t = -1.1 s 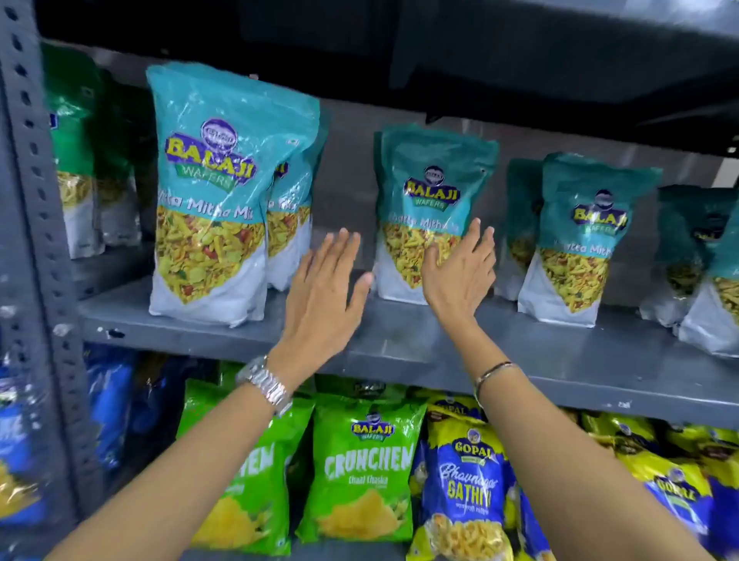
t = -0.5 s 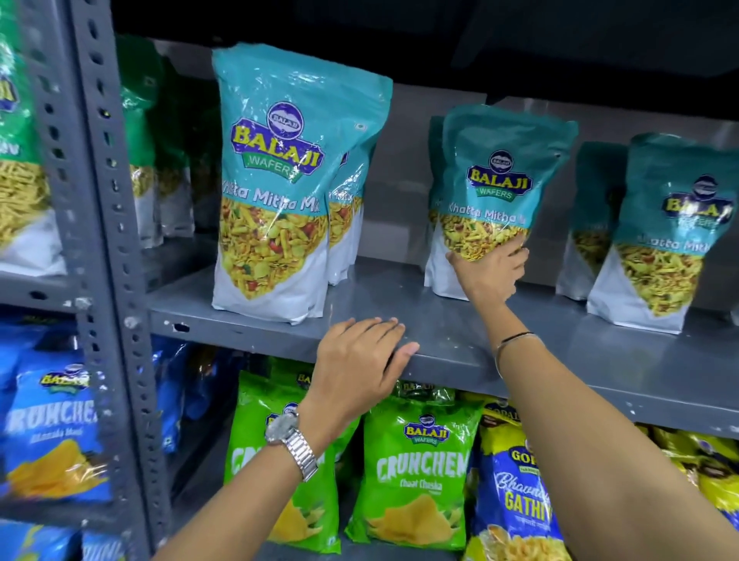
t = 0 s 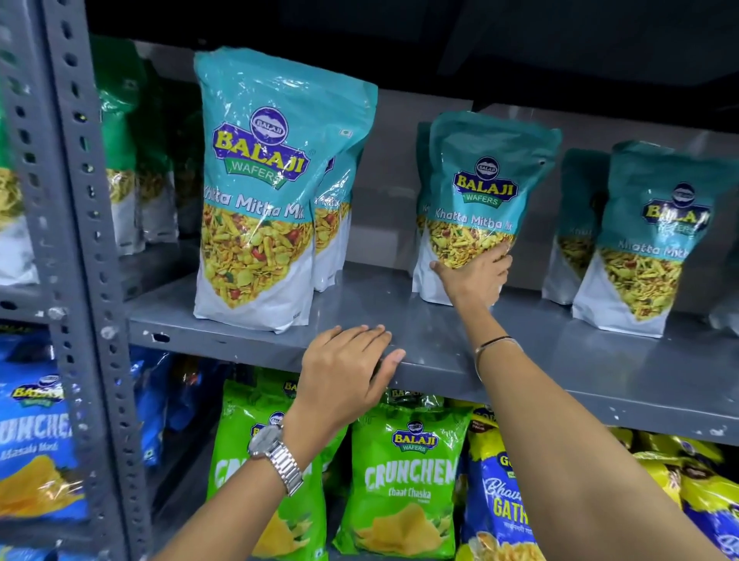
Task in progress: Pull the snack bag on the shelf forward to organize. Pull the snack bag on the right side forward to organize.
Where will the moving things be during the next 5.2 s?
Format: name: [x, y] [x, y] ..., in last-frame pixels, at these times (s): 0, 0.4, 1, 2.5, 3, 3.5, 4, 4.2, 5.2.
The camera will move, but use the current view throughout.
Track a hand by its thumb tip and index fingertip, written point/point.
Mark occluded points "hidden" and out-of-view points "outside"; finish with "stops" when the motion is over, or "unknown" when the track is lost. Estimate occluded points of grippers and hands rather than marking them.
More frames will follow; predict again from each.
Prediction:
teal Balaji snack bag: [480, 209] [486, 210] [501, 217] stops
teal Balaji snack bag: [650, 239] [650, 239] [650, 239] [650, 239] [650, 239] [655, 236] [647, 236] [647, 237] [672, 240]
left hand: [396, 342]/[384, 330] [395, 348]/[381, 330] [395, 355]/[379, 339] [616, 397]/[609, 361] [654, 401]/[624, 372] [655, 397]/[617, 372] [653, 395]/[617, 371] [654, 394]/[618, 371] [647, 396]/[615, 373]
right hand: [433, 261]/[511, 244] [435, 263]/[511, 251] [444, 284]/[534, 268] [726, 285]/outside [737, 294]/outside [632, 271]/[699, 263] [602, 280]/[688, 265] [603, 287]/[689, 267] [638, 306]/[711, 298]

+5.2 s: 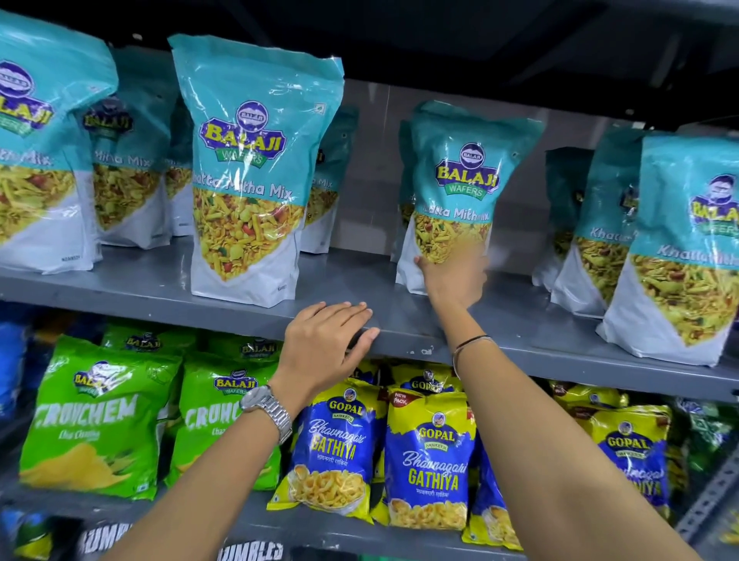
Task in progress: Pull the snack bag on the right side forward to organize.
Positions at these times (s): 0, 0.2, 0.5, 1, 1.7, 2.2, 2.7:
teal Balaji snack bag: [460, 199] [461, 200] [468, 203] [472, 205] stops
right hand: [416, 256]/[480, 248] [417, 258]/[486, 250] [418, 266]/[494, 257] [420, 273]/[495, 267] [415, 277]/[468, 219] [420, 279]/[467, 220] [423, 283]/[469, 219]

